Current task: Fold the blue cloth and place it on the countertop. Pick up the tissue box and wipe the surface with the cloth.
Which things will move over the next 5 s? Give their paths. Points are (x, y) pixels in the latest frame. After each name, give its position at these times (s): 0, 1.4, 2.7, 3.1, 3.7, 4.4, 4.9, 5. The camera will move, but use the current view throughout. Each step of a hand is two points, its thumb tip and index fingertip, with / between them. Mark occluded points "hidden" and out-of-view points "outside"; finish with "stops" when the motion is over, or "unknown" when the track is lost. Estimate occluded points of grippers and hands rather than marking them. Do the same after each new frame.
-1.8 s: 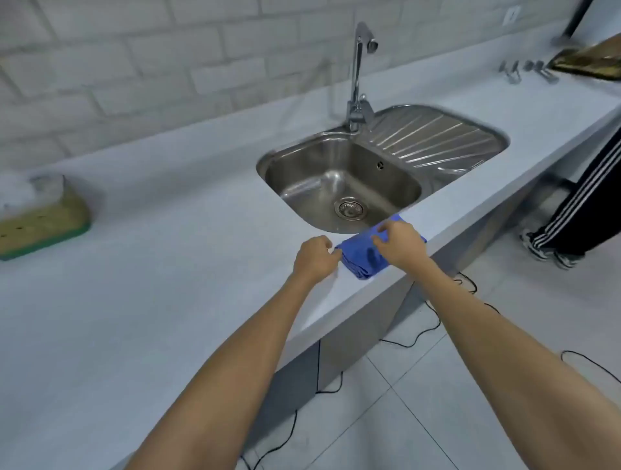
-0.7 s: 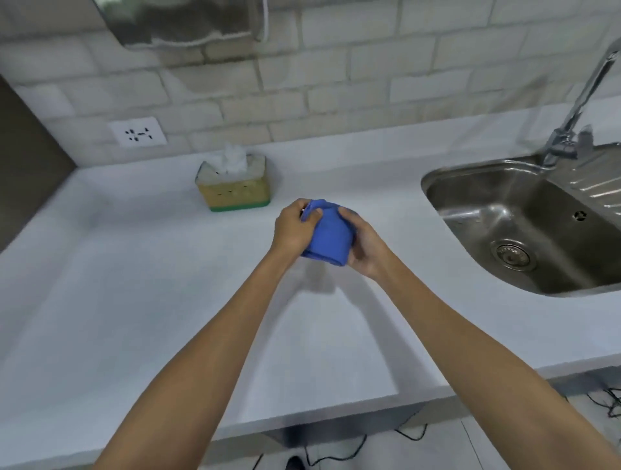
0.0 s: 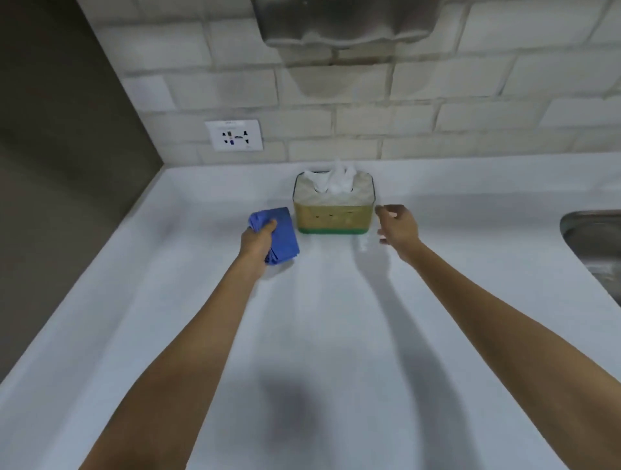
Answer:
blue cloth: (278, 235) (275, 285) (277, 289) (291, 291) (297, 290) (298, 260) (300, 271) (303, 289)
yellow and green tissue box: (334, 204) (340, 288) (344, 289) (346, 289) (349, 285) (347, 281) stops
left hand: (275, 221)/(277, 227) (279, 260)/(277, 279) (278, 257)/(281, 278) (269, 258)/(277, 273) (301, 286)/(284, 253) (311, 260)/(305, 231) (317, 278)/(319, 248) (321, 306)/(324, 274)
right hand: (376, 205)/(382, 208) (383, 265)/(393, 257) (382, 334)/(384, 249) (386, 328)/(384, 261) (384, 323)/(383, 258) stops

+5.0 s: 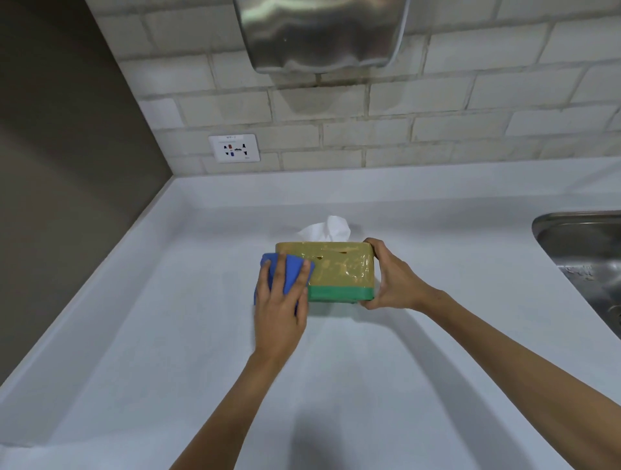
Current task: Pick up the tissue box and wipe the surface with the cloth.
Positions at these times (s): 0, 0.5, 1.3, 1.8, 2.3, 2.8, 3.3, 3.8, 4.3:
blue cloth: (286, 272) (287, 279) (296, 273) (305, 280) (308, 265) (338, 263) (338, 273) (315, 257) (320, 259)
yellow and green tissue box: (326, 270) (326, 272) (326, 269) (326, 269) (324, 269) (324, 267) (323, 268) (324, 267) (310, 261)
left hand: (302, 286)/(306, 260) (292, 293)/(300, 270) (309, 282)/(300, 259) (322, 294)/(321, 273) (323, 277)/(324, 258) (356, 276)/(359, 258) (355, 284)/(355, 266) (329, 263)/(326, 242) (326, 260)/(316, 241)
right hand: (357, 304)/(359, 247) (357, 304)/(359, 248) (356, 304)/(360, 249) (356, 303)/(361, 248) (354, 304)/(360, 248) (357, 301)/(362, 251) (356, 302)/(361, 252) (353, 303)/(361, 250) (329, 287)/(343, 238)

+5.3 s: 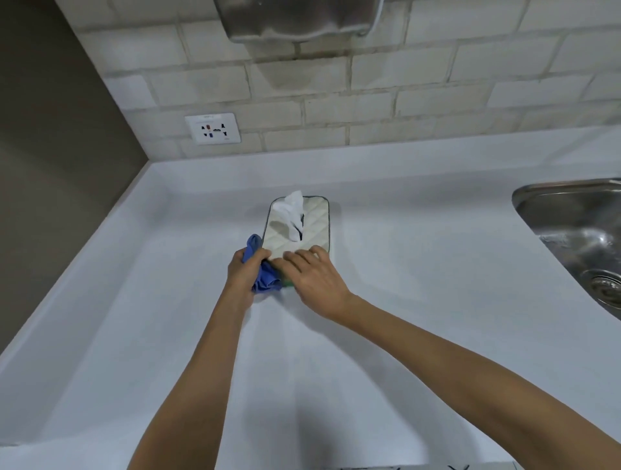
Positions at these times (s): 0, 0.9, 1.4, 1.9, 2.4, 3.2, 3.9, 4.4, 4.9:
blue cloth: (262, 268) (268, 280) (263, 268) (245, 270) (249, 266) (262, 231) (265, 249) (270, 259) (272, 247)
yellow and green tissue box: (298, 235) (288, 239) (309, 250) (307, 257) (310, 255) stops
left hand: (270, 253)/(263, 253) (259, 261)/(260, 265) (269, 242)/(264, 253) (267, 241)/(259, 260) (261, 225)/(264, 257) (268, 229)/(259, 209) (268, 257)/(266, 238) (289, 270)/(281, 252) (297, 246)/(287, 232)
right hand: (301, 273)/(281, 261) (329, 206)/(316, 214) (352, 238)/(348, 236) (349, 230)/(350, 225) (338, 287)/(347, 223) (332, 283)/(337, 223) (334, 279)/(340, 223) stops

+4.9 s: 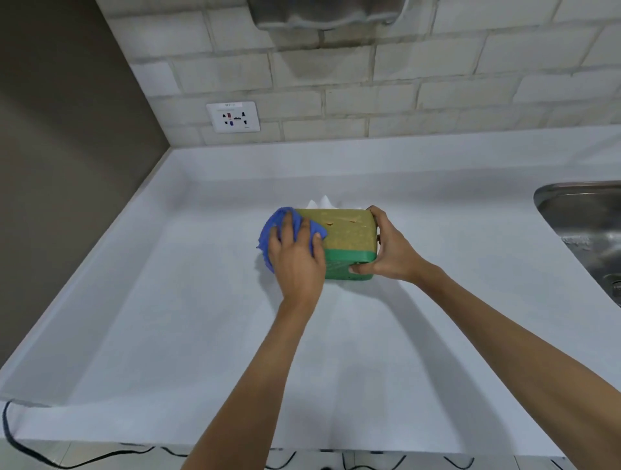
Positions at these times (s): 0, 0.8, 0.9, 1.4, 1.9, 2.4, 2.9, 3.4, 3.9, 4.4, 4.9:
blue cloth: (289, 235) (300, 225) (309, 240) (299, 240) (310, 229) (349, 230) (355, 226) (347, 220) (306, 257) (294, 248) (302, 256)
yellow and green tissue box: (329, 242) (331, 244) (329, 245) (329, 245) (329, 245) (328, 244) (329, 242) (327, 225) (322, 225) (327, 225) (330, 219)
left hand: (314, 235)/(305, 221) (329, 225)/(318, 209) (334, 250)/(327, 232) (318, 250)/(314, 233) (333, 234)/(327, 220) (371, 242)/(369, 226) (380, 225)/(372, 205) (359, 220)/(346, 204) (312, 223)/(308, 231) (298, 232)/(293, 235) (285, 224)/(307, 233)
right hand: (349, 270)/(360, 215) (350, 269)/(363, 214) (350, 271)/(363, 216) (348, 270)/(363, 215) (348, 270)/(365, 219) (353, 267)/(370, 220) (353, 264)/(370, 218) (355, 235)/(369, 206) (319, 272)/(317, 220) (331, 258)/(354, 222) (326, 262)/(330, 234)

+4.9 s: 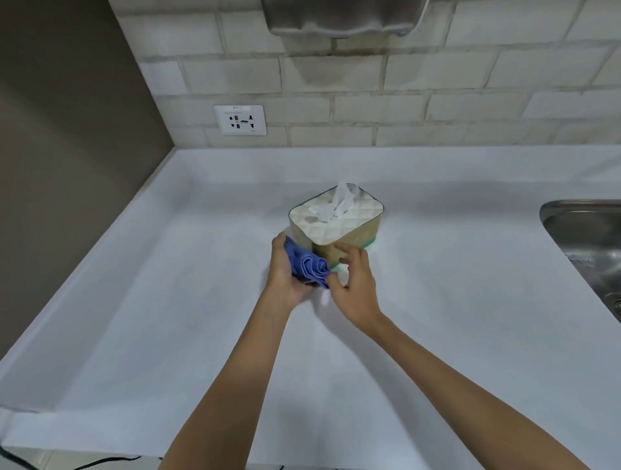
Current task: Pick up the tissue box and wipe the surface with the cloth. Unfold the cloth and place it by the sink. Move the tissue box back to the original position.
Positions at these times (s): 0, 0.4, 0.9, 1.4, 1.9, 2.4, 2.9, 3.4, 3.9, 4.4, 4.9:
blue cloth: (308, 265) (333, 284) (371, 296) (570, 304) outside outside outside hidden hidden hidden hidden
yellow and green tissue box: (337, 225) (337, 225) (337, 225) (337, 225) (337, 225) (337, 225) (337, 225) (335, 225) (331, 212) (331, 185) (331, 183)
left hand: (291, 231)/(312, 241) (331, 256)/(351, 269) (371, 250)/(365, 258) (502, 243)/(510, 252) outside outside (562, 303)/(551, 307) (324, 249)/(306, 255) (304, 202)/(299, 214) (303, 159)/(287, 173) (307, 166)/(288, 174)
right hand: (331, 272)/(336, 243) (329, 277)/(336, 280) (394, 295)/(390, 294) (595, 298)/(608, 279) outside outside (603, 291)/(593, 282) (385, 227)/(400, 205) (360, 208)/(369, 200) (350, 188)/(360, 179) (352, 189)/(373, 176)

